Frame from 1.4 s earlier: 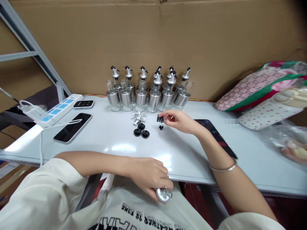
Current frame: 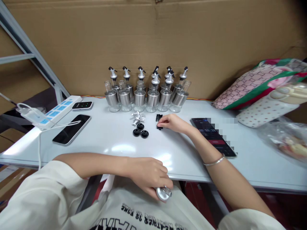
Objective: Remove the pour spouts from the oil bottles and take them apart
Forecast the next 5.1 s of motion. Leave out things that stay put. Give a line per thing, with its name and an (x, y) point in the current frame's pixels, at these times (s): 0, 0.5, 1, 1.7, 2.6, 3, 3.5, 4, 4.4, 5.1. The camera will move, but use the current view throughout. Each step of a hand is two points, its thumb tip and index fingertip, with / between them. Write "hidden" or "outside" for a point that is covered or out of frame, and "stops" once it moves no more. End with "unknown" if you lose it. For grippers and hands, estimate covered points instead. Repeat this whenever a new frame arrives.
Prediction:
small black spout cap: (158, 127) (157, 127) (159, 129) (161, 131) (162, 131) (162, 131) hidden hidden hidden hidden
silver pour spout body: (164, 193) (164, 193) (164, 193) (164, 192) (164, 192) (164, 192) (153, 131) (140, 120) (145, 114) (139, 116)
black round spout stopper: hidden hidden hidden hidden hidden hidden (157, 139) (144, 121) (150, 114) (143, 115)
left hand: (164, 204)/(164, 190) (165, 204)/(164, 191) (164, 204)/(164, 191) (164, 204)/(164, 190) (165, 203)/(164, 191) (165, 204)/(163, 192) (159, 133)/(159, 141) (142, 116)/(148, 125) (139, 116)/(143, 117) (139, 112)/(133, 120)
right hand: (158, 125)/(158, 128) (157, 125)/(158, 128) (157, 127)/(158, 130) (159, 130)/(160, 131) (161, 131)/(162, 131) (159, 130)/(160, 131) (155, 126)/(154, 131) (139, 129)/(145, 120) (148, 111)/(148, 117) (141, 112)/(146, 120)

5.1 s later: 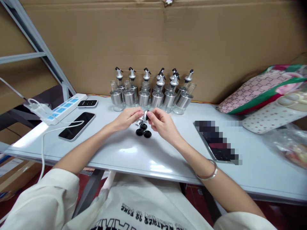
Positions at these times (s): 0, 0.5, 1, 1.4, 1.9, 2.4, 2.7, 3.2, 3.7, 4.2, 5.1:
silver pour spout body: (144, 116) (139, 116) (128, 104) (131, 110) (136, 115) (137, 116) (138, 116) hidden hidden hidden hidden
black round spout stopper: (148, 116) (142, 117) (172, 102) (164, 111) (156, 127) (153, 129) stops
glass oil bottle with steel sleeve: (157, 100) (157, 100) (157, 100) (157, 100) (157, 100) (157, 100) (157, 100) (157, 100) (157, 100) (157, 100) (167, 102)
silver pour spout body: (161, 81) (161, 81) (161, 81) (161, 81) (161, 81) (161, 81) (161, 81) (161, 81) (161, 81) (161, 81) (190, 68)
black spout lever: (163, 76) (163, 76) (163, 76) (163, 76) (163, 76) (163, 76) (163, 76) (163, 76) (163, 76) (163, 76) (196, 58)
left hand: (144, 112)/(137, 120) (140, 110)/(131, 119) (128, 100)/(123, 108) (130, 111)/(128, 110) (135, 118)/(136, 117) (135, 118)/(137, 119) (133, 119)/(137, 120) (141, 126)/(142, 122) (147, 138)/(148, 131) (147, 136)/(147, 132) (165, 140)/(159, 128)
right hand: (146, 112)/(151, 120) (142, 120)/(145, 121) (166, 109)/(168, 109) (163, 114)/(161, 112) (160, 127)/(150, 128) (154, 131)/(147, 125) (155, 132)/(145, 125) (155, 129)/(148, 123) (153, 130)/(147, 130) (153, 124)/(147, 118) (176, 75)/(180, 68)

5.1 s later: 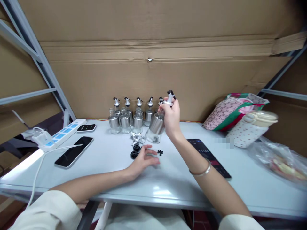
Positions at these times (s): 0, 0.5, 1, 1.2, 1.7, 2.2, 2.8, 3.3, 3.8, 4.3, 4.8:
glass oil bottle with steel sleeve: (157, 125) (154, 152) (153, 160) (153, 156) (154, 155) (154, 154) (153, 121) (149, 124) stops
silver pour spout body: (169, 101) (153, 119) (151, 127) (150, 125) hidden hidden hidden hidden hidden (149, 145) (151, 150)
left hand: (158, 160)/(153, 148) (164, 168)/(155, 151) (148, 185)/(166, 174) (151, 181)/(165, 168) (158, 176)/(164, 164) (159, 171)/(164, 161) (155, 162)/(164, 160) (154, 160)/(164, 161) (154, 160)/(164, 162) (154, 159)/(163, 161) (155, 150)/(153, 161)
right hand: (160, 105)/(162, 100) (142, 122)/(144, 119) (140, 118)/(142, 119) (145, 114)/(146, 114) (144, 118)/(143, 120) (145, 137)/(153, 139) (153, 110)/(156, 114) (149, 116)/(150, 117) (153, 116)/(151, 109) (143, 129)/(144, 140) (147, 147)/(149, 144)

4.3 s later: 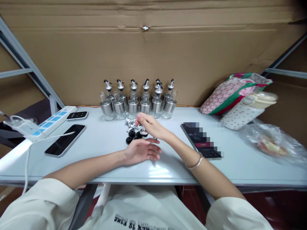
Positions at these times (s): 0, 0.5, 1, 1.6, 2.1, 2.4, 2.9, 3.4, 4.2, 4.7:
silver pour spout body: (143, 131) (146, 135) (145, 137) (144, 140) (143, 140) (144, 141) (145, 141) (144, 140) (146, 140) (146, 143)
left hand: (149, 144)/(158, 146) (150, 136)/(148, 147) (155, 143)/(151, 148) (154, 150)/(148, 148) (154, 146)/(143, 154) (156, 148)/(144, 156) (155, 148)/(143, 156) (153, 147)/(142, 155) (154, 152)/(149, 148) (157, 152)/(147, 154)
right hand: (137, 114)/(138, 125) (141, 133)/(144, 129) (142, 137)/(147, 132) (144, 138)/(146, 136) (140, 135)/(144, 135) (140, 142)/(146, 133) (139, 137)/(148, 134) (141, 134)/(150, 134) (144, 140)/(153, 137) (140, 139)/(150, 141)

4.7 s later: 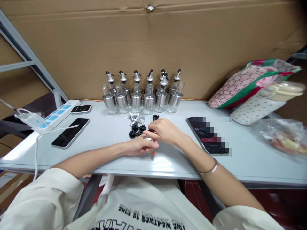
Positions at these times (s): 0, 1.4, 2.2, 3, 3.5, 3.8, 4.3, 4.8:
black spout lever: hidden (166, 118) (160, 119) (159, 119) hidden hidden hidden hidden
left hand: (161, 147)/(151, 148) (163, 149)/(157, 149) (163, 150)/(157, 148) (163, 150)/(157, 148) (163, 150)/(157, 148) (163, 150)/(157, 149) (163, 149)/(157, 148) (163, 153)/(157, 150)
right hand: (143, 132)/(153, 135) (166, 117)/(165, 119) (168, 121)/(158, 116) (164, 121)/(156, 119) (158, 121)/(153, 119) (159, 121)/(152, 120) (161, 122)/(155, 122) (153, 132)/(150, 133)

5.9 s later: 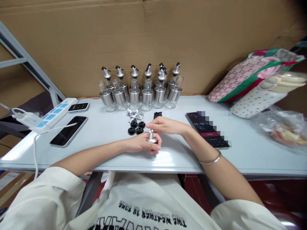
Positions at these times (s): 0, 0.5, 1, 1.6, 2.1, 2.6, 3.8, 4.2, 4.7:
small black spout cap: (149, 128) (158, 116) (158, 119) (158, 123) (156, 126) (156, 127) stops
right hand: (145, 126)/(158, 133) (156, 115)/(163, 121) (162, 119)/(159, 121) (160, 122)/(162, 126) (162, 124)/(159, 127) (163, 129)/(157, 126) stops

